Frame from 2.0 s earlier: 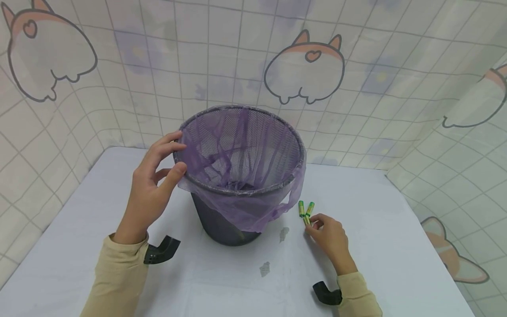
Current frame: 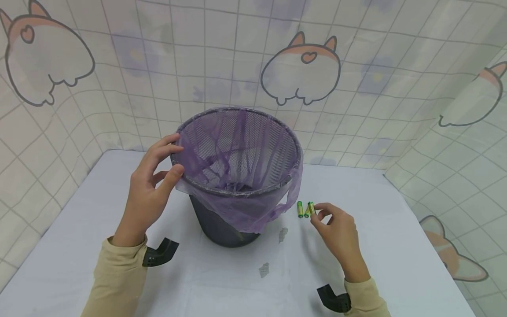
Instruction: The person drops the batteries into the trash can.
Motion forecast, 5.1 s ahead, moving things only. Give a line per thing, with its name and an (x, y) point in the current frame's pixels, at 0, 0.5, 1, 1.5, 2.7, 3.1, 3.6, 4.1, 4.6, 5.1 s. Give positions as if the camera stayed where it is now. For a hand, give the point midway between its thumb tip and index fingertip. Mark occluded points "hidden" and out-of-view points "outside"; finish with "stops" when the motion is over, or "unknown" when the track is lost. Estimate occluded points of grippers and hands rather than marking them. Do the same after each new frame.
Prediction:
green and yellow battery: (312, 209) (313, 205) (313, 203) (314, 200) (313, 186) (314, 185) (312, 181) (310, 174) (304, 166) (294, 160)
right hand: (311, 211) (312, 207) (312, 205) (313, 202) (312, 189) (313, 185) (312, 181) (309, 175) (302, 168) (299, 164)

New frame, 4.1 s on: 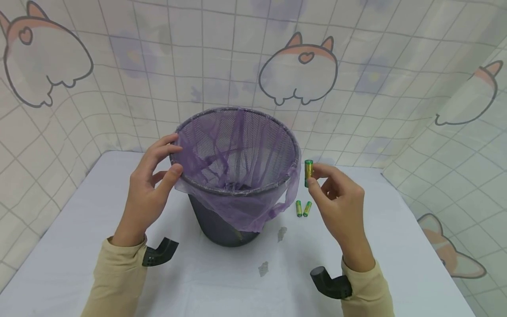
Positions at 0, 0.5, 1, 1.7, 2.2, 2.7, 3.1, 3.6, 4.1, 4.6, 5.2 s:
green and yellow battery: (308, 173) (301, 164) (292, 159) hidden hidden hidden hidden hidden hidden hidden hidden
right hand: (307, 174) (300, 167) (297, 163) (301, 163) (310, 170) (318, 178) (319, 178) (317, 179) (318, 183) stops

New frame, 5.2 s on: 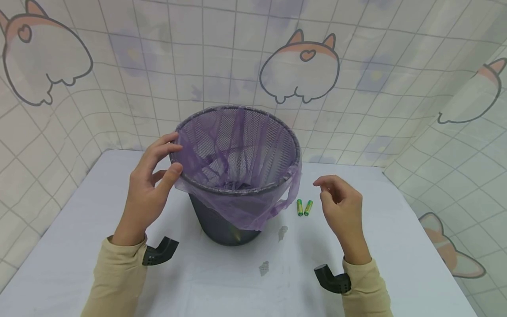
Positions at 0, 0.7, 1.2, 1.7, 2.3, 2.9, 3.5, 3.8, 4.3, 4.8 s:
right hand: (318, 185) (314, 190) (312, 194) (311, 196) (310, 193) (309, 196) (307, 200) stops

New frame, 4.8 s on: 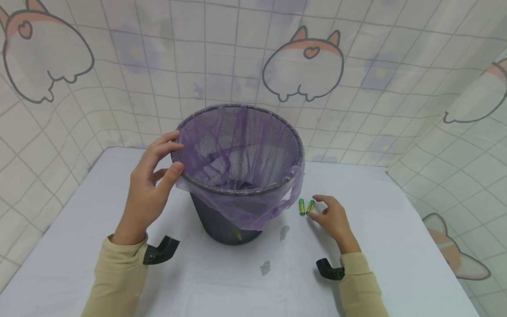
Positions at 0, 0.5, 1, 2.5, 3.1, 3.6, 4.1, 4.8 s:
green and yellow battery: (311, 207) (311, 207) (310, 206) (312, 202) stops

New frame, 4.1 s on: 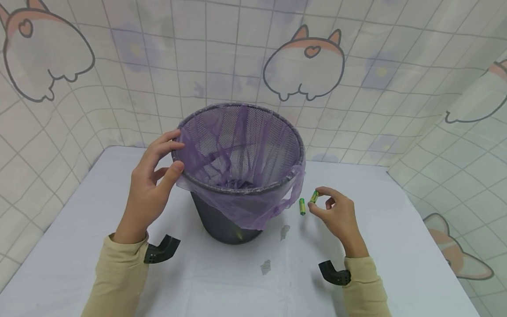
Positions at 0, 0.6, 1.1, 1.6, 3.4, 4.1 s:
green and yellow battery: (314, 197) (312, 198) (314, 196) (316, 192) (318, 184) (321, 181)
right hand: (310, 196) (309, 198) (310, 196) (312, 195) (315, 185) (318, 179)

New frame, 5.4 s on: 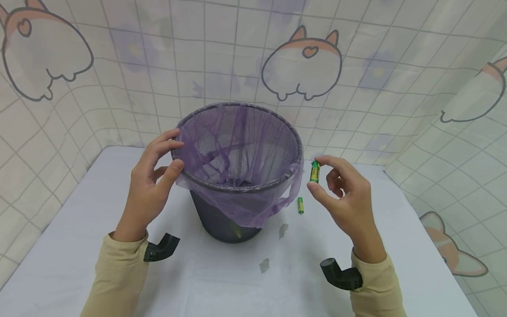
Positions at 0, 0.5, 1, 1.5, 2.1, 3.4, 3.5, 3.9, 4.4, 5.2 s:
green and yellow battery: (314, 173) (310, 168) (300, 165) (294, 162) hidden hidden hidden hidden hidden hidden
right hand: (311, 173) (304, 170) (296, 167) (292, 164) (300, 165) (308, 179) (309, 181) (309, 187) (307, 192) (308, 194)

